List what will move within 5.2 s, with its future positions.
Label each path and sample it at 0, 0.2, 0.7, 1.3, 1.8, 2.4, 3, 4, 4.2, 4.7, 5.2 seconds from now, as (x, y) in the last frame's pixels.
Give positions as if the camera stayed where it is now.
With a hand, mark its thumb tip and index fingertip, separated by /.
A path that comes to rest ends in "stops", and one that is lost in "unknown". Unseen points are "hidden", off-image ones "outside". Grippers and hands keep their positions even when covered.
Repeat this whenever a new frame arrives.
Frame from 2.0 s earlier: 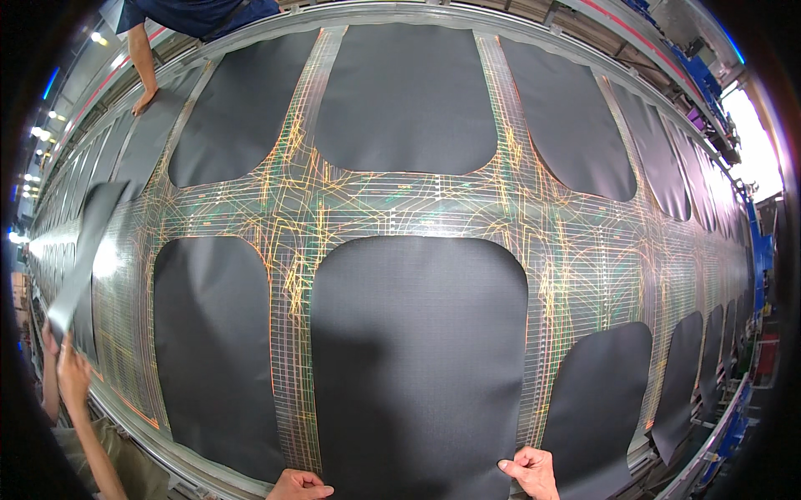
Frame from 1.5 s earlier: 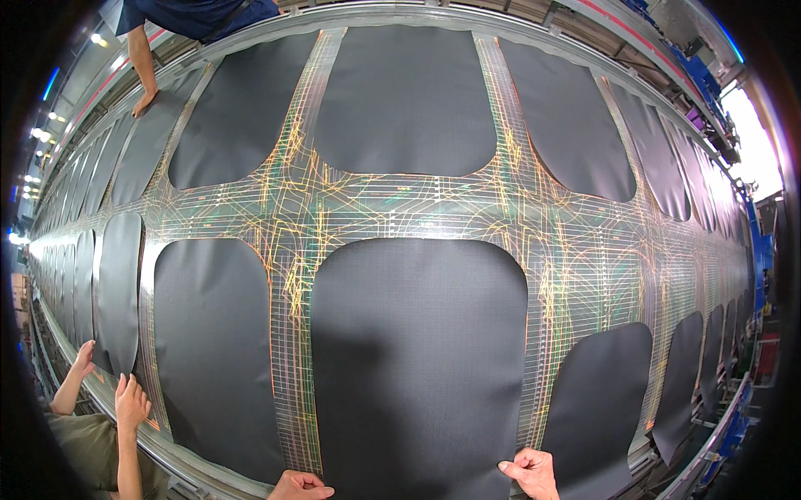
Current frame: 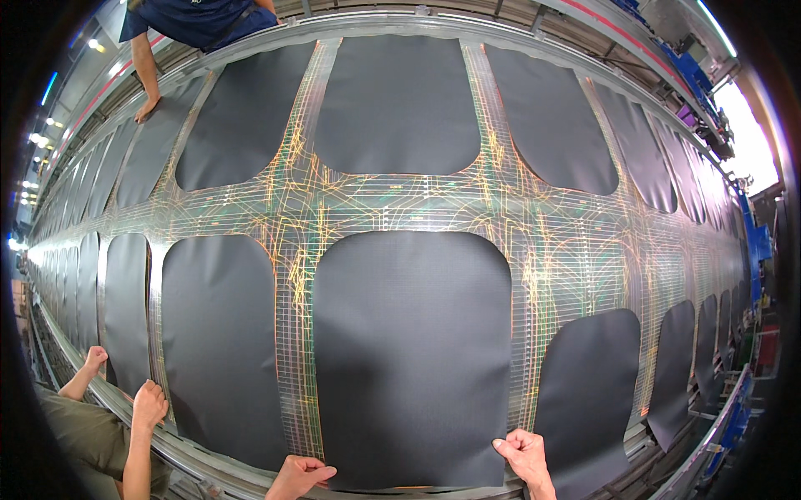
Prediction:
left hand: (333, 469)/(330, 475) (332, 470)/(330, 476) (332, 470)/(330, 476) (333, 471)/(329, 477) (333, 470)/(329, 476) (329, 459)/(326, 466) (332, 448)/(327, 455) (333, 452)/(327, 460) (332, 452)/(326, 460) (333, 454)/(328, 463) (335, 453)/(332, 461)
right hand: (495, 441)/(507, 451) (495, 443)/(506, 452) (495, 442)/(509, 452) (495, 442)/(509, 452) (496, 442)/(508, 451) (492, 433)/(503, 440) (523, 395)/(527, 392) (498, 255)/(504, 256) stops

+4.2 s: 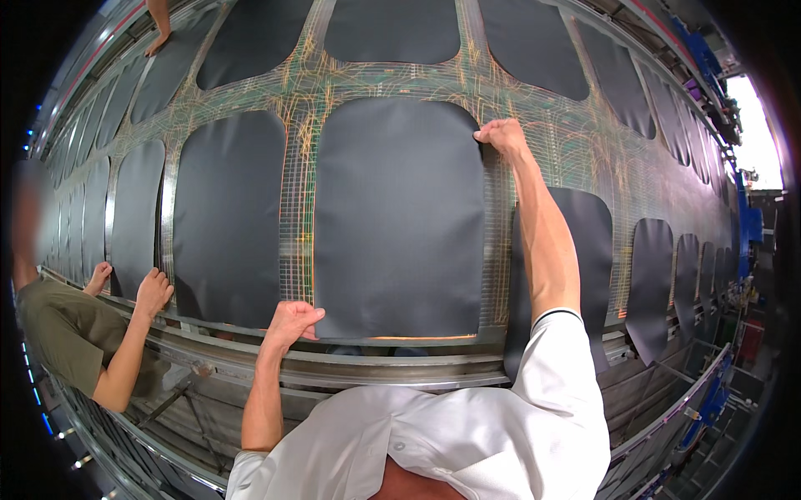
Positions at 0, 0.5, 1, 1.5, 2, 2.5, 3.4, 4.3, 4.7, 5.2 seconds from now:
right hand: (474, 135)/(480, 135) (476, 135)/(481, 135) (479, 133)/(482, 131) (480, 135)/(482, 133) (477, 131)/(479, 130) (475, 133)/(479, 131) (475, 138)/(479, 137) (383, 196)/(376, 164) (348, 150)/(338, 128) (407, 140)/(403, 114)

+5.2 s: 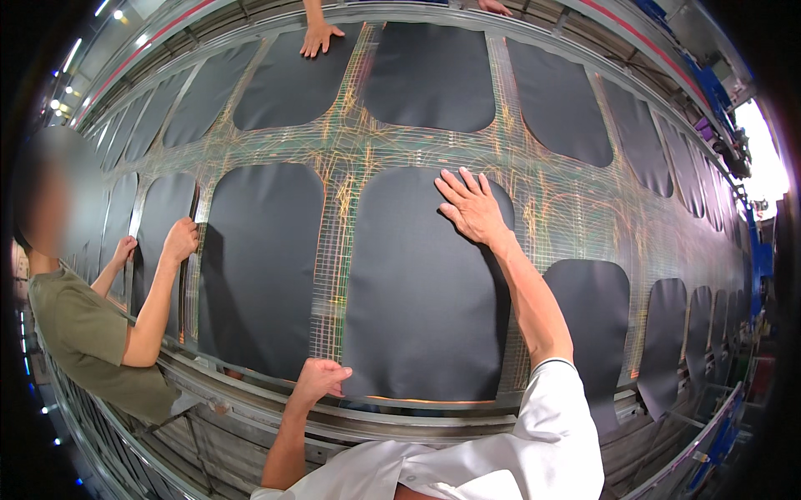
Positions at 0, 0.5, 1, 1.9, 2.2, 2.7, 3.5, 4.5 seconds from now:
left hand: (349, 369)/(345, 377) (345, 371)/(342, 377) (407, 322)/(404, 281) (432, 324)/(439, 282) (412, 393)/(426, 358) (422, 358)/(429, 316) (347, 373)/(335, 376) (347, 370)/(339, 378)
right hand: (442, 208)/(438, 182) (467, 215)/(468, 188) (429, 239)/(444, 210) unknown

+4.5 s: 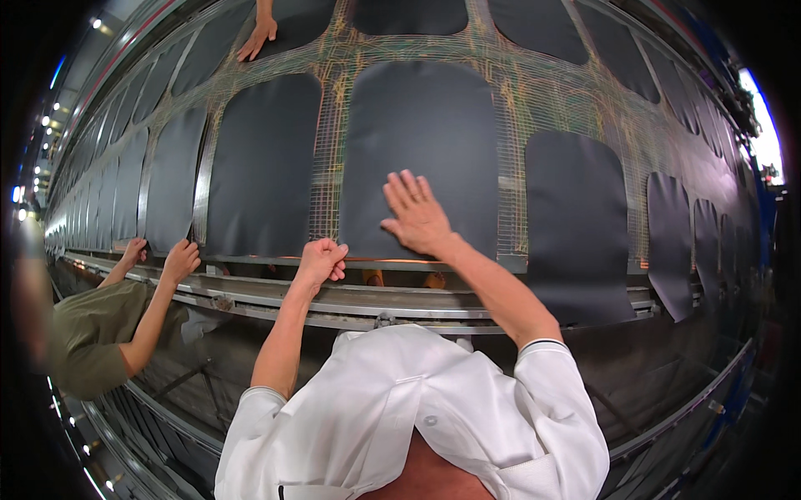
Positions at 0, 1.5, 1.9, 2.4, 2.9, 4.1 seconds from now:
black rounded sheet: (263, 162) (263, 162) (263, 162) (263, 162) (265, 168) (253, 94)
left hand: (345, 246)/(338, 256) (392, 239)/(380, 205) (302, 259)/(291, 243) (235, 247)/(215, 237) (225, 238)/(223, 249) (161, 97)/(168, 94)
right hand: (384, 223)/(389, 186) (380, 293)/(371, 259) (376, 261)/(375, 252) (330, 241)/(340, 240) (309, 236)/(317, 249) (282, 26)/(283, 32)

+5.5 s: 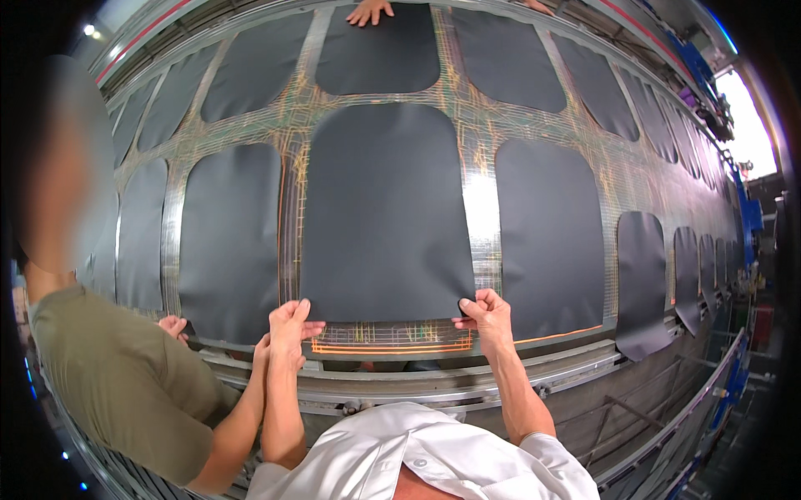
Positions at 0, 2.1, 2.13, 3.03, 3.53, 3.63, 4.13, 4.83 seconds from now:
left hand: (306, 301)/(310, 309) (319, 340)/(318, 349) (319, 340)/(318, 349) (319, 346)/(318, 359) stops
right hand: (463, 300)/(473, 300) (469, 336)/(476, 343) (469, 337)/(477, 343) (471, 336)/(479, 343) (472, 338)/(478, 345) (472, 338)/(477, 345) (472, 339)/(478, 345) (471, 332)/(475, 343)

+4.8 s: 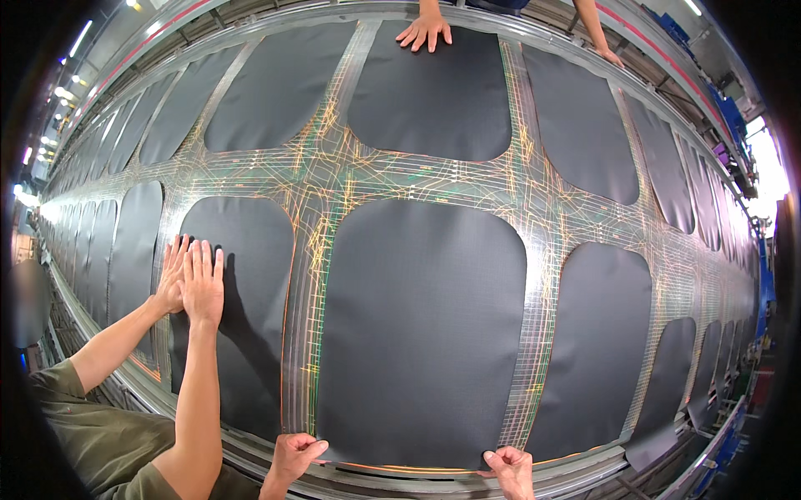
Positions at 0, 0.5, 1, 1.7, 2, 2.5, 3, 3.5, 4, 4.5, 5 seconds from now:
black rounded sheet: (423, 332) (422, 336) (423, 336) (425, 340) (423, 340) (424, 341) (418, 340) (415, 344) (421, 352) (420, 350) (413, 345)
left hand: (325, 443)/(322, 452) (325, 447)/(315, 456) (324, 450)/(315, 458) (324, 450)/(314, 457) (325, 451)/(313, 459) (324, 449)/(316, 457) (321, 444)/(318, 450) (317, 435)/(315, 437) (309, 428)/(308, 429) (305, 425)/(303, 427) (309, 430)/(307, 433)
right hand: (489, 452)/(492, 463) (488, 455)/(493, 465) (487, 457)/(493, 467) (487, 458)/(494, 467) (487, 458)/(494, 467) (487, 458)/(493, 468) (483, 454)/(488, 455) (485, 448)/(484, 447) stops

